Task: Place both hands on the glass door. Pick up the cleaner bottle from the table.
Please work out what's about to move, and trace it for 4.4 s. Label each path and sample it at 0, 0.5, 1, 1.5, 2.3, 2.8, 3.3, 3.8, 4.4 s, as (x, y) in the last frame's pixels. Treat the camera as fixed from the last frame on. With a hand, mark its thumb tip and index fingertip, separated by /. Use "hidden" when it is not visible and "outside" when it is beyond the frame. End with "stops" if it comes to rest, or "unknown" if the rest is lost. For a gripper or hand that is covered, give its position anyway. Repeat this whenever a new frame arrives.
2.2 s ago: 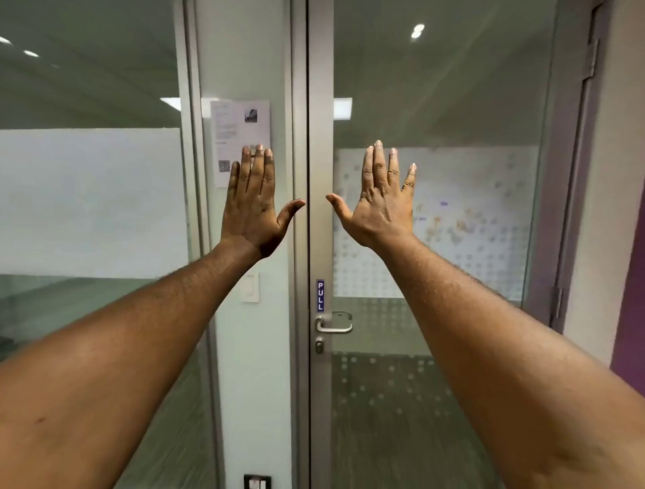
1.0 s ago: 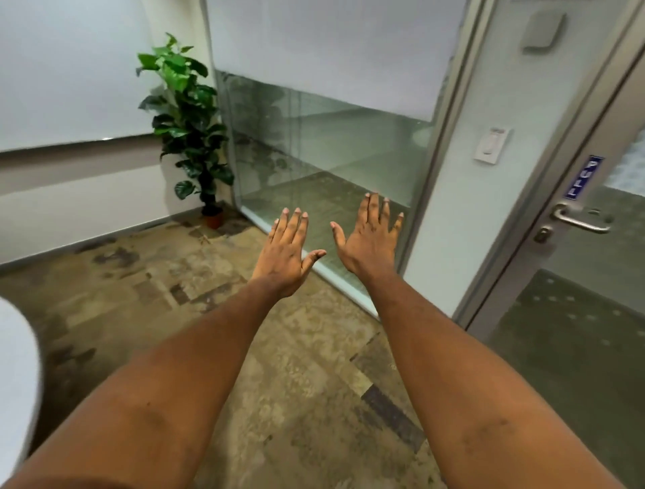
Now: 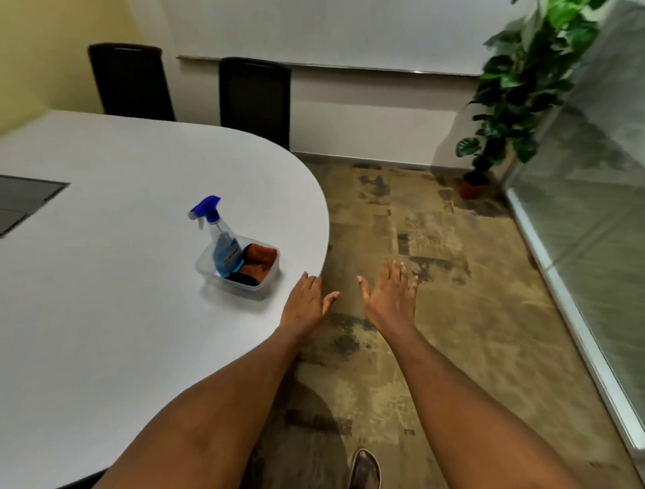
spray bottle with blue trigger head: (223, 243) (223, 243) (223, 243) (223, 243) (220, 241) (218, 225) (257, 213) (380, 228) outside
left hand: (336, 291)/(318, 275) (304, 278)/(285, 273) (237, 260)/(219, 252) (228, 267)/(200, 263) (236, 270)/(199, 258) (237, 270)/(195, 252) (267, 239)/(249, 228) (371, 265)/(370, 242) outside
right hand: (361, 276)/(389, 259) (325, 268)/(338, 248) (276, 252)/(279, 241) (227, 236)/(234, 215) (219, 233)/(217, 222) (212, 218)/(212, 204) (247, 196)/(255, 180) (376, 209)/(388, 194) outside

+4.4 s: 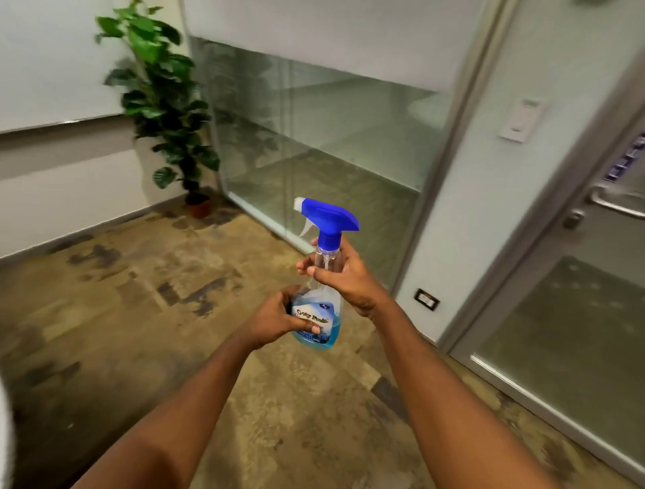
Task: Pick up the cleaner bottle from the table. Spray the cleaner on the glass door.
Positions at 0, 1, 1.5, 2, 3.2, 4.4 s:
spray bottle with blue trigger head: (321, 285) (618, 243) outside outside outside outside
left hand: (318, 335)/(319, 301) (580, 262)/(608, 257) outside outside outside outside
right hand: (311, 275)/(312, 246) (639, 194)/outside outside outside outside outside

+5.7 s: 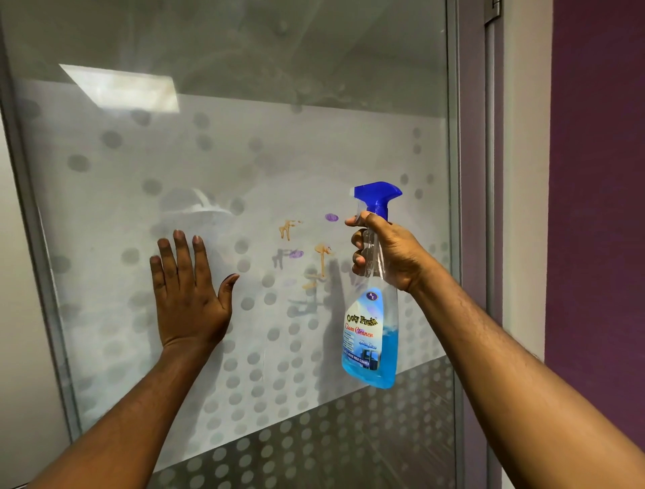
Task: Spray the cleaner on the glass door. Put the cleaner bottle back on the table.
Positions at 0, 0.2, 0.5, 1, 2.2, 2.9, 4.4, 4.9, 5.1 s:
spray bottle with blue trigger head: (372, 290) (373, 289) (371, 287) (377, 294) (334, 367) (374, 408) hidden hidden hidden
right hand: (359, 214)/(346, 226) (364, 209)/(352, 225) (366, 199)/(352, 228) (375, 213)/(362, 231) (308, 288)/(307, 299) (359, 334)/(363, 340) unknown

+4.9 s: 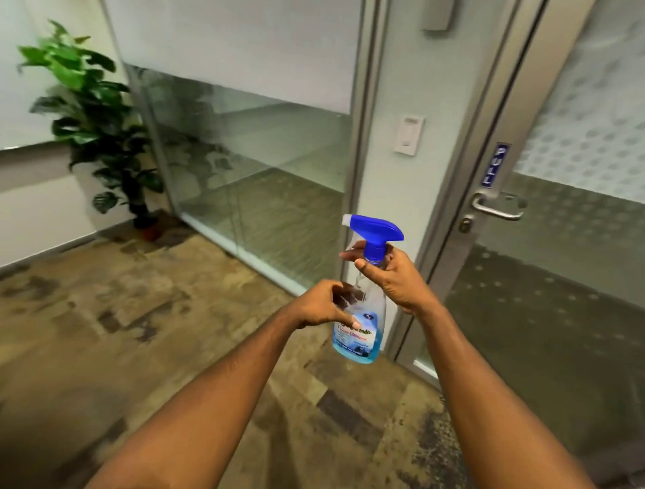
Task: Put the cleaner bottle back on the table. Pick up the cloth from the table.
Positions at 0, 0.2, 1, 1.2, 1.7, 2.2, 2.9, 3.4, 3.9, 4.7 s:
spray bottle with blue trigger head: (365, 294) (283, 311) (30, 367) outside outside outside outside outside stops
left hand: (353, 326)/(361, 298) (279, 343)/(286, 318) (52, 396)/(41, 384) outside outside outside outside outside outside outside
right hand: (357, 264)/(354, 251) (274, 281)/(274, 266) (20, 372)/(28, 350) outside outside outside outside outside outside outside

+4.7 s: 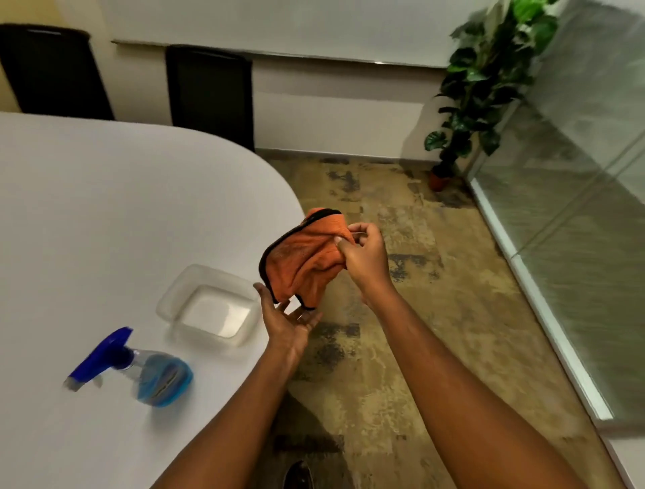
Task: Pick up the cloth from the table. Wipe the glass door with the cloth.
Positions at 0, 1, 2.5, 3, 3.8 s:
orange cloth with black trim: (304, 258) outside hidden hidden hidden
left hand: (265, 281)/(298, 292) outside unknown
right hand: (345, 238)/(353, 230) outside unknown

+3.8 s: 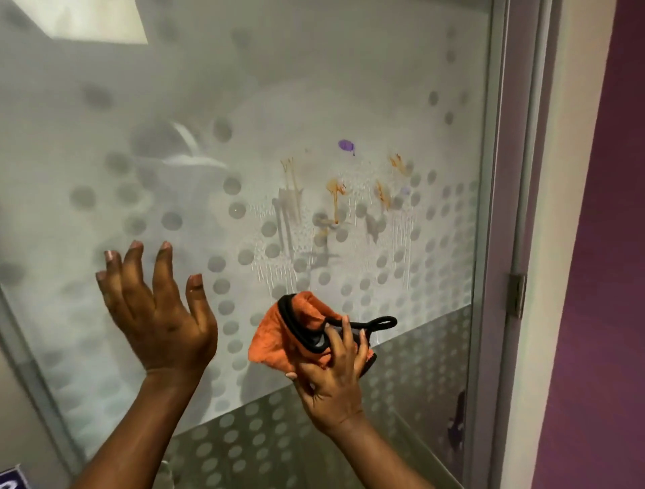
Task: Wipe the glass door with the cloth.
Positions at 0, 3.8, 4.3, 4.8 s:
orange cloth with black trim: (305, 335) hidden hidden (450, 141)

